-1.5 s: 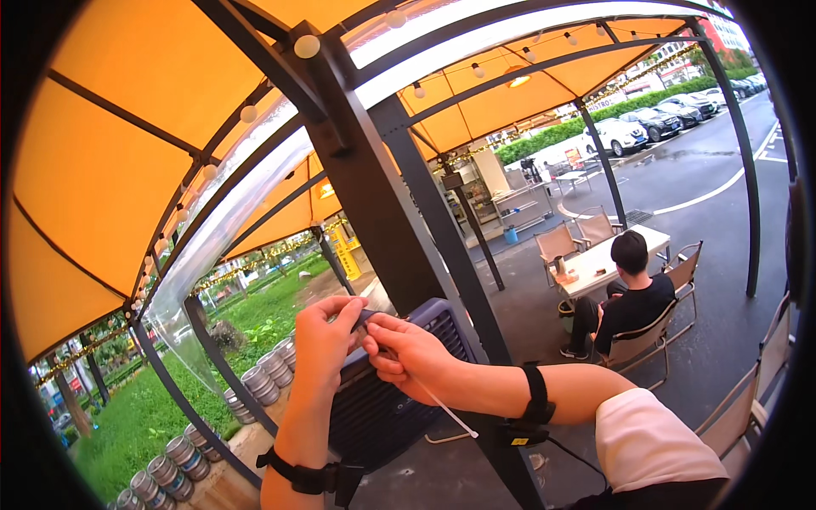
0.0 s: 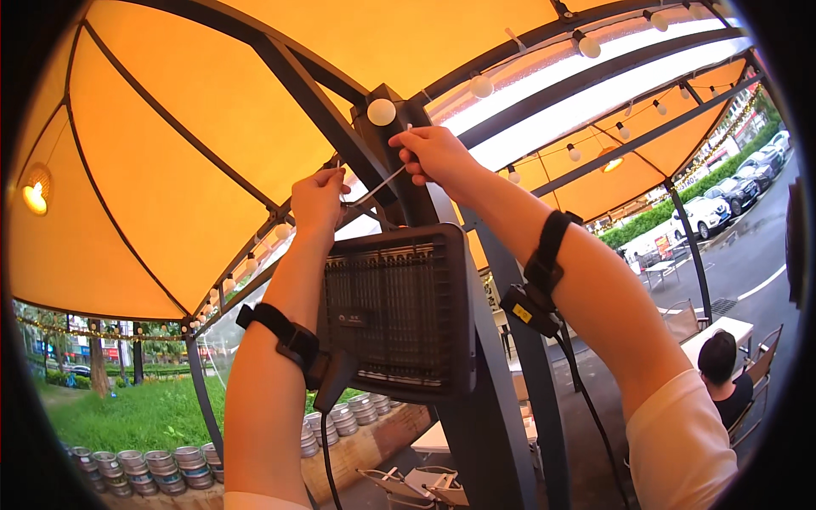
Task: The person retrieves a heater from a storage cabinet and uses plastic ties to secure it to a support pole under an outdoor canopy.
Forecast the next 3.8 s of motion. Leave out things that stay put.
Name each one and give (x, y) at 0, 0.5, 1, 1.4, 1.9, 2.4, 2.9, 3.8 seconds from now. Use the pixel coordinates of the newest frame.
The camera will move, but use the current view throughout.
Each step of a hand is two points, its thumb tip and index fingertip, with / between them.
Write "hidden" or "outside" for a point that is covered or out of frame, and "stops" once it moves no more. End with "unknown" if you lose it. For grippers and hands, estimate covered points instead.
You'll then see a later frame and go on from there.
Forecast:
black heater with front grille: (389, 312) (380, 294) (395, 295) (385, 282) (390, 282) (394, 284) stops
white plastic zip tie: (376, 189) (377, 175) (381, 174) (377, 171) (376, 172) (381, 167) (381, 167) (375, 173)
left hand: (340, 171)/(345, 173) (353, 155)/(355, 154) (360, 162)/(362, 161) (349, 148)/(353, 152) (354, 152)/(357, 153) (350, 157)/(355, 161) (351, 157)/(355, 159) (357, 154)/(358, 159)
right hand: (398, 136)/(389, 149) (373, 137)/(372, 138) (378, 134)/(380, 136) (369, 135)/(370, 138) (371, 139)/(376, 136) (391, 134)/(394, 140) (388, 133)/(386, 138) (382, 136)/(384, 134)

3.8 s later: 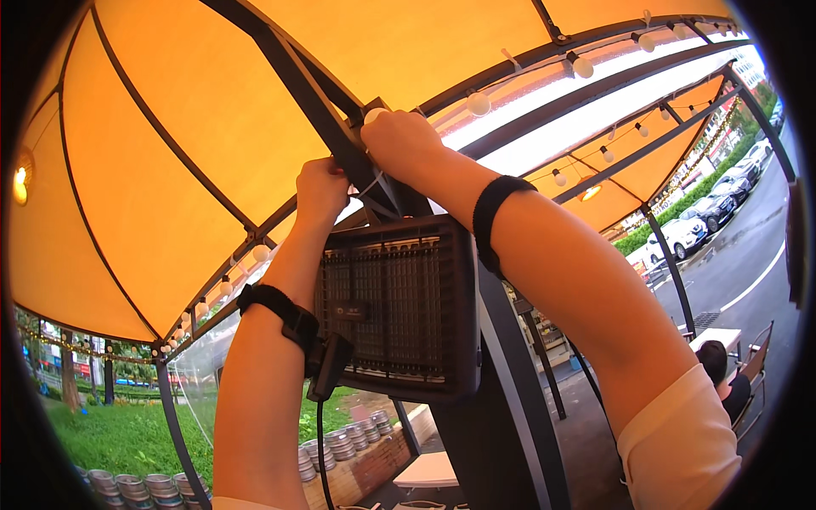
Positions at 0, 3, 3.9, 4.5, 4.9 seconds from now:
black heater with front grille: (393, 309) (404, 334) hidden hidden hidden
left hand: (350, 166)/(350, 173) outside unknown
right hand: (379, 147)/(380, 146) (630, 429)/(636, 435) unknown

